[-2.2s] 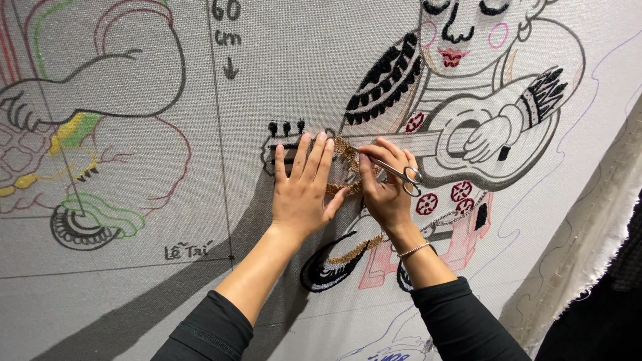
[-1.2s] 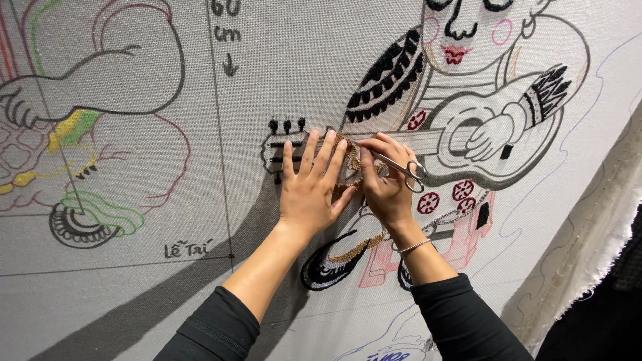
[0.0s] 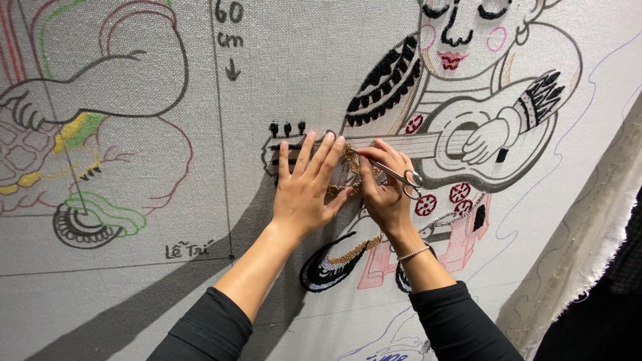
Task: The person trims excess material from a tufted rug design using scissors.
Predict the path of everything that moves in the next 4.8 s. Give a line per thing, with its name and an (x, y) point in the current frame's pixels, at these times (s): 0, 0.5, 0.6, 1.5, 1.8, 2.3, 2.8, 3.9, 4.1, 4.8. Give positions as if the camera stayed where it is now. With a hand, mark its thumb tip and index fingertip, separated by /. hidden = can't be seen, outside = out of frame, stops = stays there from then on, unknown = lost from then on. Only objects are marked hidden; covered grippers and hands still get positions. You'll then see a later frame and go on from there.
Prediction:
small silver scissors: (391, 172) (412, 242) (408, 256) (407, 360) (393, 360) outside outside (384, 344) stops
left hand: (349, 190)/(338, 141) (323, 236)/(307, 198) (329, 260)/(316, 227) outside outside outside outside (286, 296)/(280, 276) (311, 247)/(298, 201) (316, 213)/(304, 157)
right hand: (361, 161)/(361, 153) (383, 225)/(379, 219) (379, 242)/(372, 238) (379, 352)/(378, 343) outside/(368, 344) outside/(360, 359) outside/(346, 357) (362, 342)/(360, 340) (359, 340)/(357, 338) (364, 341)/(362, 338)

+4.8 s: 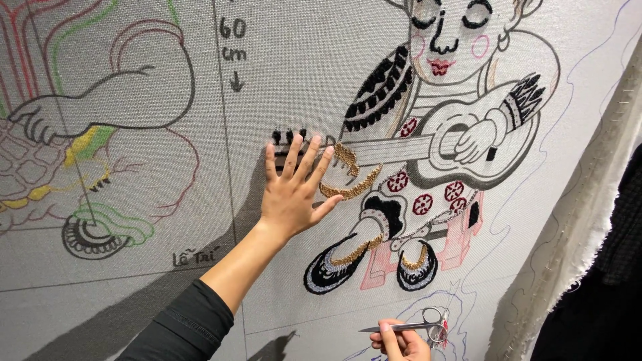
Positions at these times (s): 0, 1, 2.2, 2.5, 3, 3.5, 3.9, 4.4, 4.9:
small silver scissors: (406, 327) (416, 315) (429, 220) (426, 185) (409, 192) (403, 195) (397, 192) (394, 191) (400, 192)
left hand: (341, 198)/(329, 147) (349, 164)/(338, 133) (353, 212)/(359, 167) (350, 214)/(364, 170) (347, 206)/(362, 167) stops
right hand: (385, 325)/(382, 323) (393, 311)/(393, 308) (397, 214)/(399, 208) (396, 176)/(396, 170) (382, 184)/(383, 178) (375, 187)/(376, 180) stops

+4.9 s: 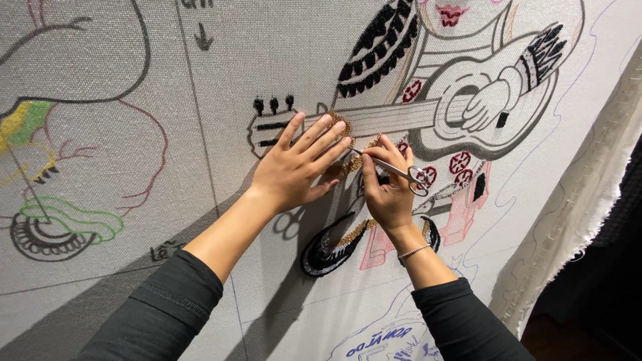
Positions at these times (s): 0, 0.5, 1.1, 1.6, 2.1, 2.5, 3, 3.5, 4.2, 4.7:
small silver scissors: (395, 170) (396, 169) (399, 173) (395, 168) (411, 186) (404, 194) (406, 189) (421, 187) (441, 253) (442, 259)
left hand: (335, 182)/(349, 137) (333, 182)/(349, 138) (338, 181)/(353, 136) (338, 181)/(353, 135) (343, 183)/(350, 136) (332, 191)/(337, 154) (330, 198)/(337, 165) (329, 202)/(339, 167) (334, 244)/(340, 206) (328, 254)/(337, 210)
right hand: (365, 160)/(366, 153) (367, 159)/(368, 153) (368, 160)/(368, 154) (364, 156)/(364, 151) (381, 170)/(380, 165) (377, 179)/(376, 173) (377, 174)/(378, 167) (390, 170)/(389, 164) (415, 233)/(417, 227) (415, 239)/(416, 233)

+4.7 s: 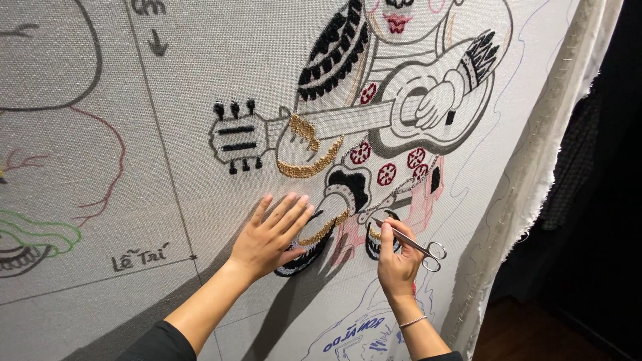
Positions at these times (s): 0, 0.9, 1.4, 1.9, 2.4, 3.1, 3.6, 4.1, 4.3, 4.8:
small silver scissors: (411, 243) (418, 249) (423, 246) (446, 231) (452, 224) (462, 222) (460, 201) (446, 194) (443, 194) (436, 189)
left hand: (307, 251)/(312, 207) (339, 243)/(352, 208) (348, 240)/(365, 202) (375, 226)/(392, 189) (383, 217)/(400, 179) (394, 213)/(408, 177) (395, 207)/(411, 172) (398, 201)/(409, 163) (397, 199)/(407, 162) (392, 205)/(406, 172)
right hand: (386, 227)/(386, 222) (395, 233)/(395, 229) (398, 230)/(397, 226) (421, 215)/(421, 211) (428, 209)/(427, 206) (439, 206)/(438, 202) (438, 187)/(438, 183) (427, 181)/(424, 176) (424, 180)/(420, 176) (416, 177)/(415, 174)

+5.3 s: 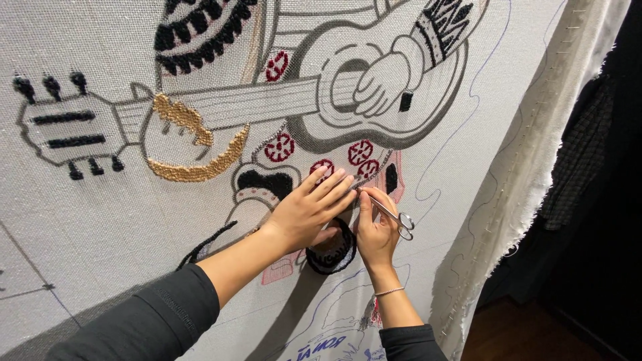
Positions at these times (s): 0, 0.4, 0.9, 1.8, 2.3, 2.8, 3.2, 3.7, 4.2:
small silver scissors: (388, 214) (393, 214) (395, 215) (397, 217) (397, 220) (400, 220) (387, 212) stops

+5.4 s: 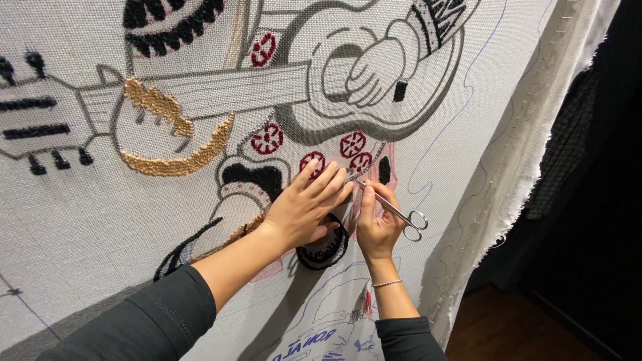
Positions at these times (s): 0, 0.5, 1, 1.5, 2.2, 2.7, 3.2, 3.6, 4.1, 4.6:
small silver scissors: (393, 211) (389, 206) (402, 205) (401, 204) (394, 199) (394, 200) (408, 202) (414, 194) (411, 181) (413, 177)
left hand: (329, 226)/(350, 180) (332, 226)/(350, 177) (337, 224)/(355, 176) (342, 218)/(355, 171) (340, 216)/(353, 169) (340, 215)/(351, 168) (337, 217)/(355, 173) (351, 217)/(359, 169) (350, 198)/(366, 148) (352, 194)/(368, 143)
right hand: (369, 191)/(368, 184) (361, 187)/(362, 182) (379, 183)/(377, 179) (375, 182)/(374, 177) (368, 179)/(368, 175) (369, 181)/(368, 177) (382, 177)/(380, 173) (391, 170)/(389, 165) (383, 160)/(382, 155) (388, 154)/(386, 152)

